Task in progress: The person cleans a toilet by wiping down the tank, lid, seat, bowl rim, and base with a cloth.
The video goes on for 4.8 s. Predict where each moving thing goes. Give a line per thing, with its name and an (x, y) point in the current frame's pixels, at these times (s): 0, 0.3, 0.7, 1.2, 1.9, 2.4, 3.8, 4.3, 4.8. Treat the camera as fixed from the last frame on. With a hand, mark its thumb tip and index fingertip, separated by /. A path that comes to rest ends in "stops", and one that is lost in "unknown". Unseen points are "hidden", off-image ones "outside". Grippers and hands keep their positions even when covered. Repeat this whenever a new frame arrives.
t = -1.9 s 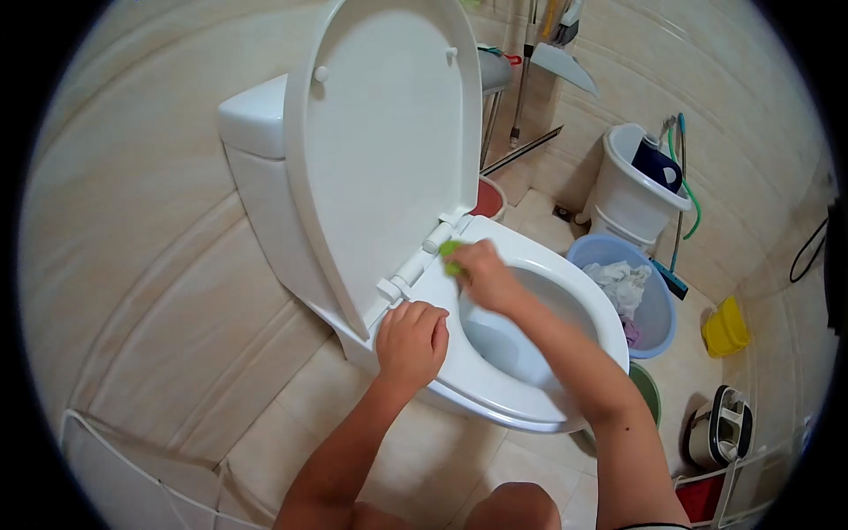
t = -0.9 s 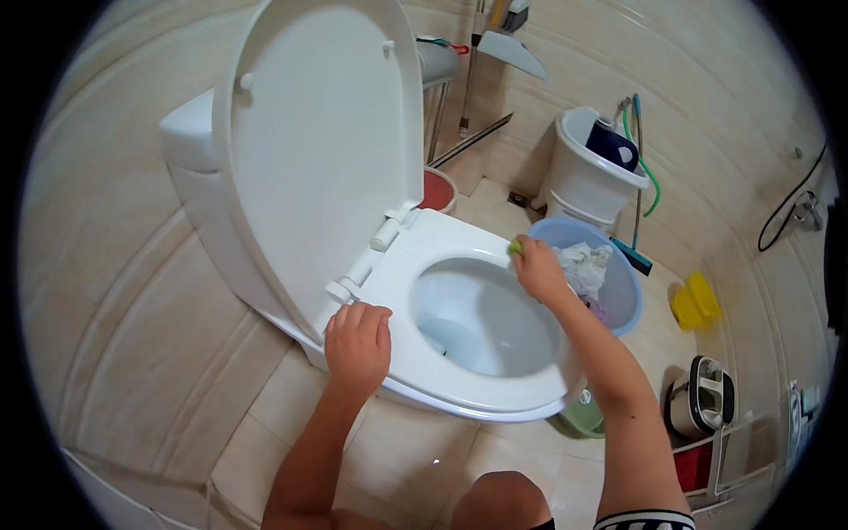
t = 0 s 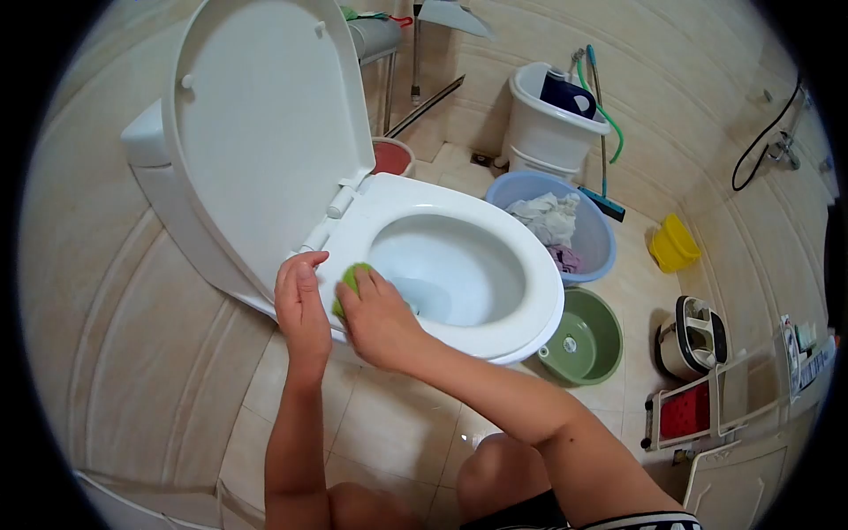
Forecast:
green cleaning cloth: (352, 282) (337, 244) (350, 215) (338, 236) (302, 91) (364, 160) (208, 78) (281, 104) (317, 158)
left hand: (306, 261)/(325, 257) (298, 267)/(320, 252) (326, 265)/(322, 245) (341, 296)/(346, 276) (354, 305)/(359, 302) stops
right hand: (359, 323)/(353, 293) (318, 275)/(316, 252) (343, 247)/(335, 227) (353, 251)/(332, 224) (302, 114)/(304, 74) (369, 172)/(360, 165) (209, 108)/(210, 49) (270, 120)/(293, 73) (311, 184)/(300, 144)

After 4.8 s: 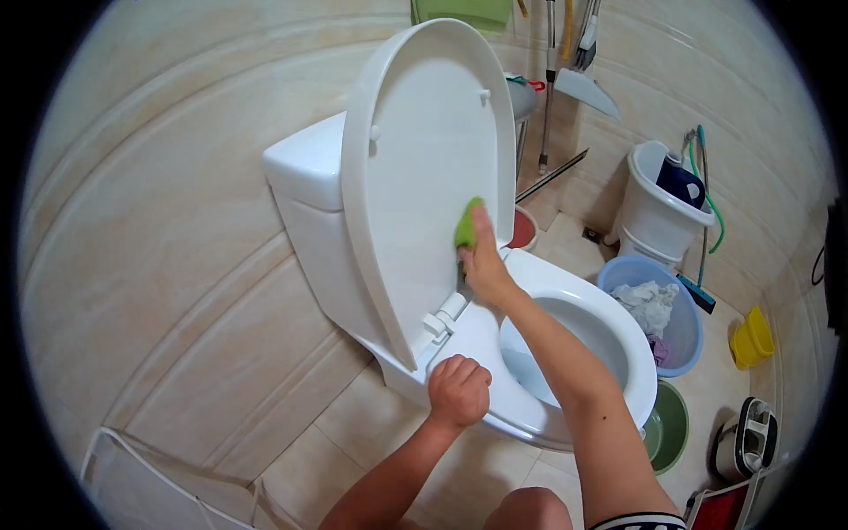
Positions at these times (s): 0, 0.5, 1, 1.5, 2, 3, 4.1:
green cleaning cloth: (468, 228) (414, 294) (509, 264) (483, 391) (649, 378) (643, 368) (617, 430)
white toilet seat: (547, 347) (547, 347) (547, 347) (547, 347) (547, 347) (552, 352) (505, 199)
left hand: (481, 374)/(484, 380) (500, 391)/(491, 357) (476, 377)/(484, 375) (472, 382)/(450, 338) (568, 425)/(557, 395) (565, 445)/(553, 409) (477, 259)/(464, 166)
right hand: (457, 252)/(454, 211) (397, 305)/(409, 273) (509, 270)/(506, 250) (497, 407)/(476, 386) (661, 390)/(652, 384) (653, 381)/(640, 369) (627, 438)/(622, 413)

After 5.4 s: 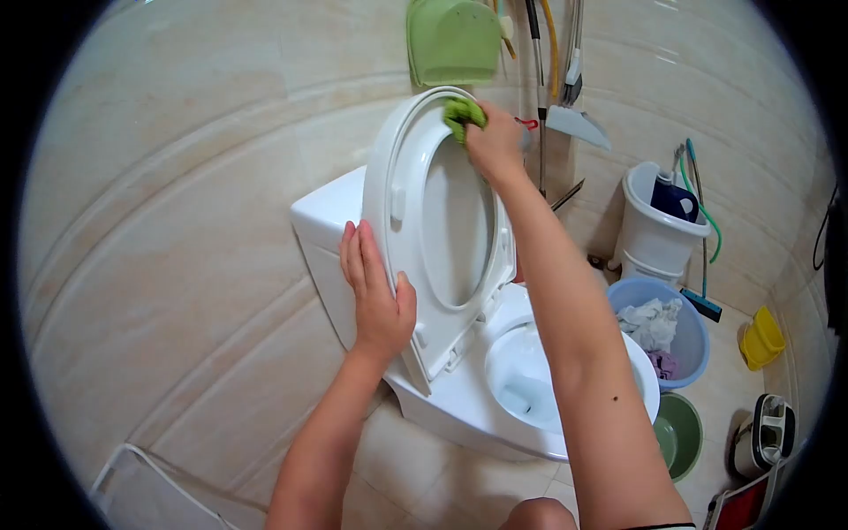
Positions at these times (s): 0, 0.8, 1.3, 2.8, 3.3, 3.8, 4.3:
green cleaning cloth: (462, 118) (418, 234) (450, 323) (480, 271) (450, 318) (488, 301) (448, 337)
right hand: (470, 119)/(468, 101) (423, 256)/(422, 216) (462, 338)/(448, 320) (485, 263)/(487, 249) (457, 305)/(464, 295) (488, 284)/(490, 285) (460, 354)/(458, 333)

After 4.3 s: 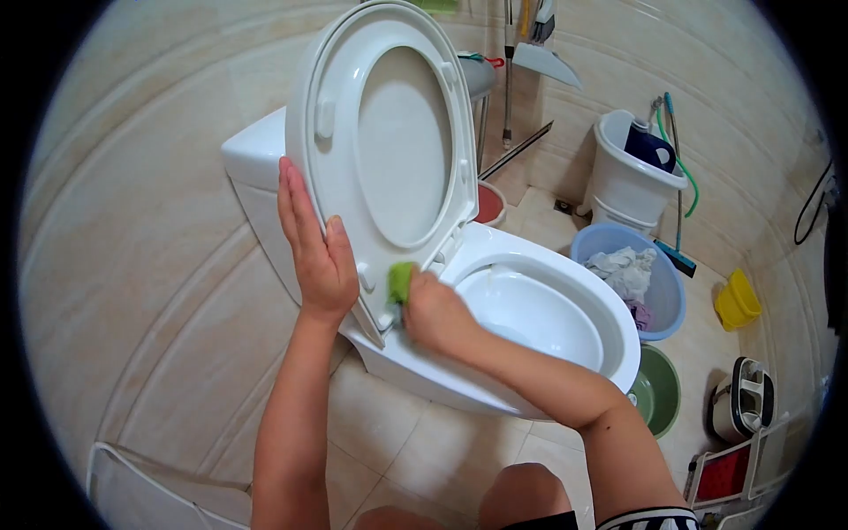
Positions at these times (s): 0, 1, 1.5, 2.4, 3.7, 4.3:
green cleaning cloth: (401, 282) (522, 242) (619, 306) (407, 339) (553, 268) (618, 368)
left hand: (332, 216)/(293, 161) (331, 219)/(295, 168) (334, 219)/(298, 170) (367, 339)/(354, 307) (440, 341)/(445, 345) (439, 340)/(444, 345)
right hand: (416, 301)/(413, 277) (515, 251)/(516, 227) (618, 313)/(623, 291) (410, 355)/(393, 331) (557, 264)/(562, 244) (625, 372)/(632, 350)

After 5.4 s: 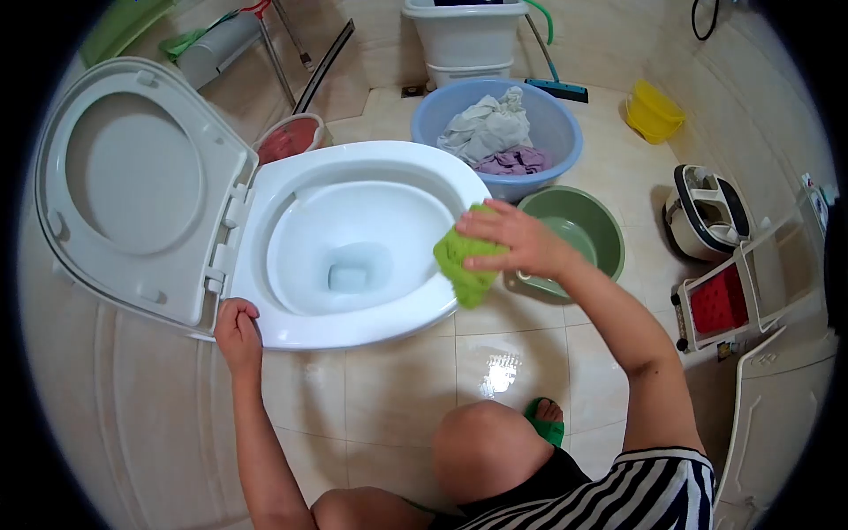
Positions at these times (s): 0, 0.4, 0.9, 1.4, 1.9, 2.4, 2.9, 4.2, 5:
green cleaning cloth: (468, 257) (471, 164) (491, 196) (490, 199) (481, 190) (476, 166) (503, 230) (462, 144) (435, 275)
left hand: (239, 311)/(248, 312) (239, 311)/(247, 311) (242, 311)/(250, 312) (242, 313)/(249, 313) (241, 311)/(249, 312) (240, 311)/(248, 313) (242, 304)/(251, 307) (249, 303)/(257, 307) (233, 350)/(238, 344)
right hand: (494, 254)/(465, 262) (488, 167)/(475, 141) (479, 209)/(480, 183) (490, 209)/(483, 191) (465, 191)/(468, 167) (472, 177)/(478, 168) (477, 239)/(455, 225) (453, 158)/(457, 161) (450, 300)/(424, 264)

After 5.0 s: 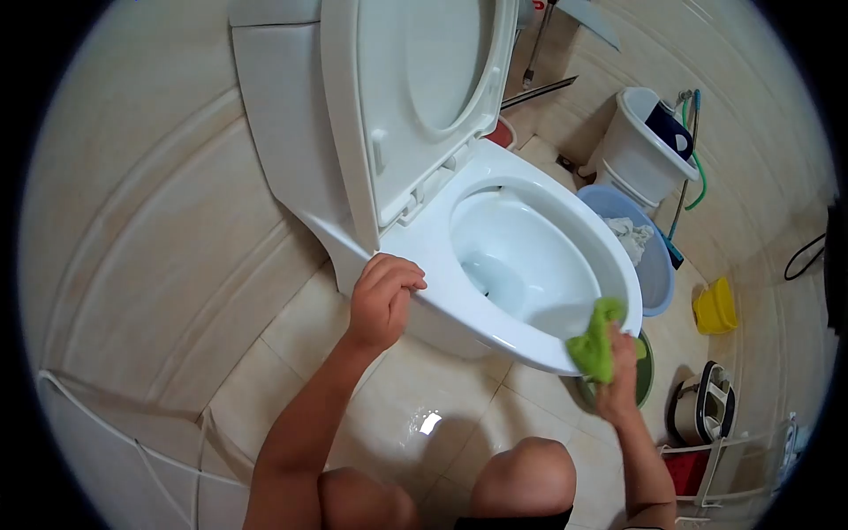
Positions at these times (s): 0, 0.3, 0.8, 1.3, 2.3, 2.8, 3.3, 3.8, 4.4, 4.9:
green cleaning cloth: (598, 341) (437, 276) (542, 357) (636, 291) (613, 251) (612, 253) (610, 260) (573, 222) (535, 195) (444, 160)
left hand: (394, 280)/(415, 281) (375, 280)/(396, 287) (399, 288)/(419, 291) (453, 274)/(473, 262) (466, 260)/(470, 253) (459, 276)/(464, 266) (462, 271)/(476, 253) (510, 164)/(505, 154) (507, 169)/(504, 160) (508, 172)/(503, 166)
right hand: (592, 363)/(598, 329) (429, 308)/(415, 270) (555, 392)/(545, 380) (637, 308)/(641, 273) (612, 254)/(620, 249) (610, 259)/(615, 242) (608, 265)/(614, 250) (584, 222)/(572, 226) (543, 188)/(539, 208) (469, 174)/(451, 175)

